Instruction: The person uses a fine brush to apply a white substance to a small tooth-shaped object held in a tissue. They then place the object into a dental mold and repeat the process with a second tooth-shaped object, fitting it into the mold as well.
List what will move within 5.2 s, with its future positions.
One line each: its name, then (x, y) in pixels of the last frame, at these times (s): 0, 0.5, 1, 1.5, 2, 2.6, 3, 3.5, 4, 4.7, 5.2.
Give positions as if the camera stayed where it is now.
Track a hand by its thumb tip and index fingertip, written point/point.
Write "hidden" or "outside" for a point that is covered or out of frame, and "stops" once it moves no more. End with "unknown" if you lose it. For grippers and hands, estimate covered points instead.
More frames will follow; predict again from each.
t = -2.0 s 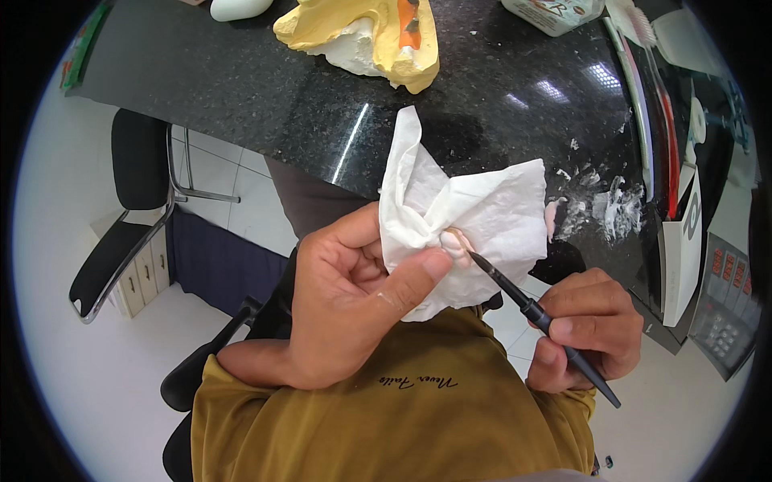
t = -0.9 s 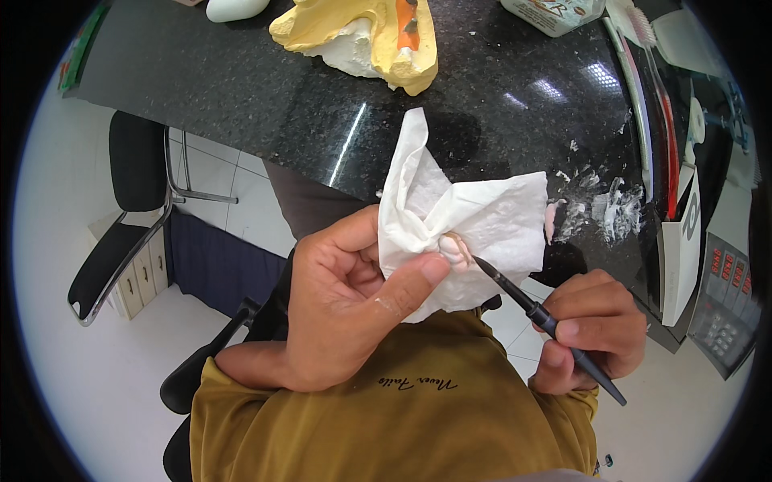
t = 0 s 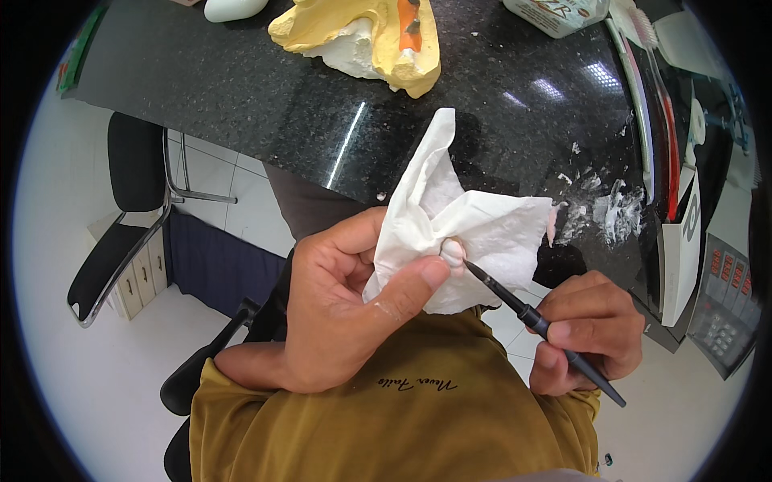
fine black brush: (539, 324) (565, 332) (609, 303) (608, 300) (607, 299) (535, 327) (525, 328) (530, 327) (529, 326) (536, 328) (528, 327)
white tissue: (458, 227) (458, 226) (428, 225) (429, 219) (435, 218) (442, 210) (443, 211) stops
small tooth-shaped dental bridge: (454, 253) (451, 253) (417, 249) (417, 242) (423, 241) (440, 235) (441, 236) (441, 238) stops
left hand: (442, 267)/(446, 227) (444, 269)/(446, 228) (402, 269)/(384, 199) (396, 261)/(385, 203) (403, 253)/(405, 199) (418, 256)/(426, 208) unknown
right hand: (521, 337)/(558, 324) (551, 349)/(584, 331) (591, 300)/(619, 290) (591, 293)/(615, 287) (589, 295)/(615, 283) (512, 335)/(548, 330) (505, 332)/(532, 327) (506, 334)/(536, 329) (505, 333)/(536, 327) (509, 338)/(543, 331) (506, 336)/(532, 329)

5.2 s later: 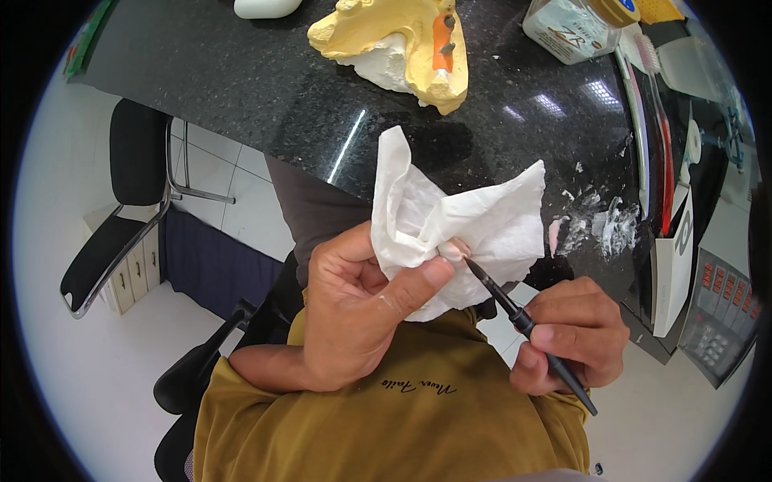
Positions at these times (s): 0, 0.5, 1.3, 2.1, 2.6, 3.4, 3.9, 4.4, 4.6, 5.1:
fine black brush: (531, 330) (532, 331) (564, 324) (546, 318) (542, 319) (555, 322) (545, 323) (537, 326) (543, 326) (624, 306)
white tissue: (457, 225) (455, 225) (463, 226) (462, 227) (461, 228) (462, 228) (454, 242) (449, 249) (448, 248) (459, 236)
left hand: (441, 272)/(451, 227) (444, 273)/(450, 228) (443, 254)/(450, 218) unknown
right hand: (509, 340)/(536, 331) (507, 341)/(535, 331) (540, 345)/(575, 333) (528, 329)/(556, 315) (528, 326)/(555, 315) (530, 332)/(562, 317) (529, 338)/(549, 331) (522, 337)/(549, 328) (524, 342)/(554, 330) (608, 338)/(630, 297)

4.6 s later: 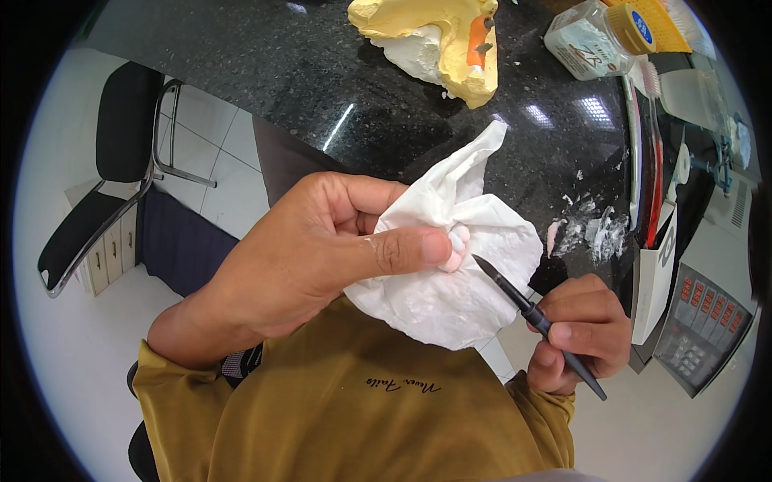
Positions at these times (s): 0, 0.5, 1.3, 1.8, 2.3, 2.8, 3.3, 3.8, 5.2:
fine black brush: (540, 322) (616, 306) (592, 302) (596, 305) (533, 332) (527, 327) (530, 326) hidden (594, 304)
left hand: (453, 248)/(460, 236) (446, 243)/(449, 227) (430, 250)/(441, 218) (436, 250)/(442, 215) (441, 263)/(457, 233) (442, 265)/(454, 234) (444, 268)/(453, 231) (443, 270)/(453, 234) (434, 259)/(442, 226)
right hand: (520, 338)/(553, 325) (600, 335)/(622, 297) (577, 292)/(598, 283) (579, 293)/(599, 286) (513, 346)/(554, 335) (506, 335)/(543, 327) (505, 341)/(545, 328) unknown

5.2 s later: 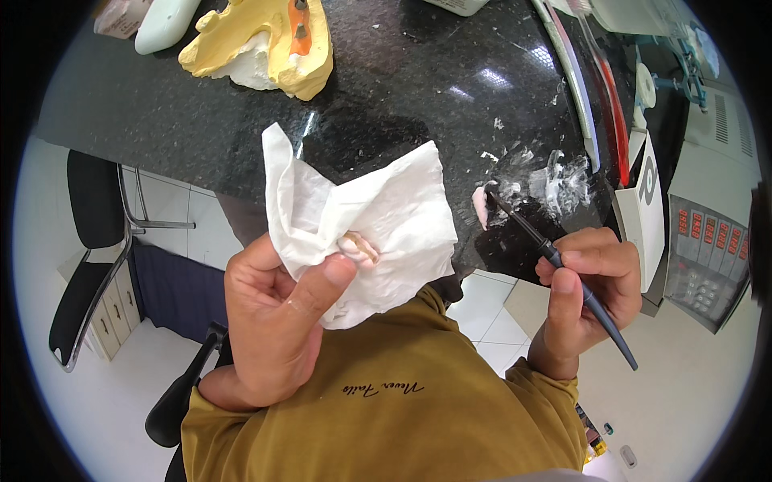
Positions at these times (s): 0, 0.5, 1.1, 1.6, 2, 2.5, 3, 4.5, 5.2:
fine black brush: (563, 270) (568, 297) (482, 310) (484, 309) (485, 310) (484, 313) (478, 310) (479, 311) (475, 317)
small tooth-shaped dental bridge: (358, 248) (367, 250) (375, 251) (377, 253) (379, 255) (379, 255) (373, 261) (373, 250) (366, 257)
left hand: (341, 263)/(345, 227) (353, 269)/(360, 231) (366, 267)/(372, 233) (370, 270)/(371, 236) (372, 273)/(373, 235) (372, 274)/(373, 232) (359, 270)/(365, 232) (358, 266)/(364, 229) (353, 274)/(356, 236)
right hand: (548, 268)/(570, 255) (547, 308)/(572, 297) (464, 319)/(494, 304) (469, 323)/(501, 306) (465, 325)/(497, 308) (464, 328)/(496, 309) (461, 329)/(494, 309) (459, 323)/(491, 307) (454, 326)/(482, 315)

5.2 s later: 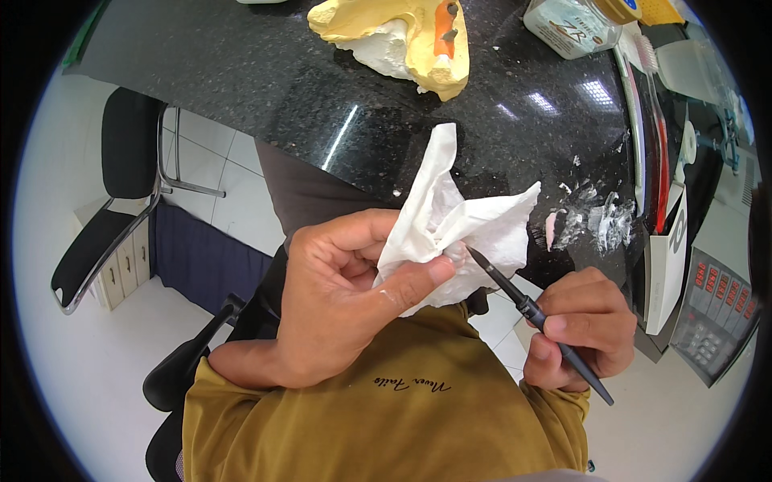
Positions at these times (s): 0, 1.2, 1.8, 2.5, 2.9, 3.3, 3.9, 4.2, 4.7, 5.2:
fine black brush: (539, 321) hidden (691, 115) (629, 317) (606, 300) (603, 298) (603, 297) (618, 313) (547, 308) (542, 306)
white tissue: (455, 227) (457, 202) (464, 197) (482, 189) (446, 200) (446, 199) (450, 195) (460, 197) (466, 191) (467, 191)
small tooth-shaped dental bridge: (456, 253) (442, 216) (451, 214) (469, 208) (432, 221) (431, 222) (437, 220) (451, 220) (468, 214) (470, 215)
left hand: (443, 267)/(448, 233) (430, 224)/(436, 173) (438, 214)/(449, 172) (447, 214)/(452, 168) (420, 225)/(416, 180) (424, 226)/(414, 179) (428, 225)/(418, 177) (440, 230)/(430, 180) (455, 234)/(454, 187) (457, 230)/(457, 187)

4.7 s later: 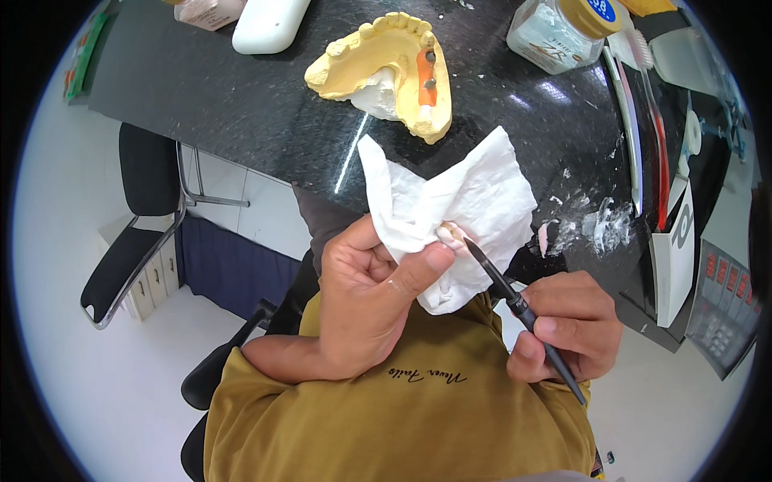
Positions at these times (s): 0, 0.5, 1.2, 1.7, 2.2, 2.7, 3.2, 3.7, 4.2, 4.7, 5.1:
fine black brush: (528, 318) (524, 316) (526, 316) (549, 312) (555, 312) (547, 316) (559, 317) (553, 319) (552, 317) (539, 320) (628, 296)
white tissue: (451, 216) (453, 215) (452, 217) (453, 219) (459, 224) (454, 234) (455, 241) (455, 240) (452, 241) stops
small tooth-shaped dental bridge: (454, 236) (456, 237) (458, 239) (454, 239) (456, 243) (457, 255) (458, 262) (457, 263) (453, 263) (450, 260) (447, 260)
left hand: (442, 255)/(441, 212) (444, 251)/(445, 211) (445, 252)/(446, 213) (443, 261)/(444, 213) (443, 258)/(449, 216) (444, 270)/(453, 235) (444, 269)/(451, 246) (441, 265)/(450, 251) (437, 262)/(447, 234) stops
right hand: (503, 327)/(542, 319) (501, 326)/(539, 315) (504, 326)/(540, 318) (521, 331)/(562, 315) (533, 330)/(553, 322) (531, 327)/(562, 316) (547, 330)/(576, 314) (538, 329)/(568, 313) (534, 331)/(568, 318) (518, 330)/(550, 319) (606, 324)/(627, 292)

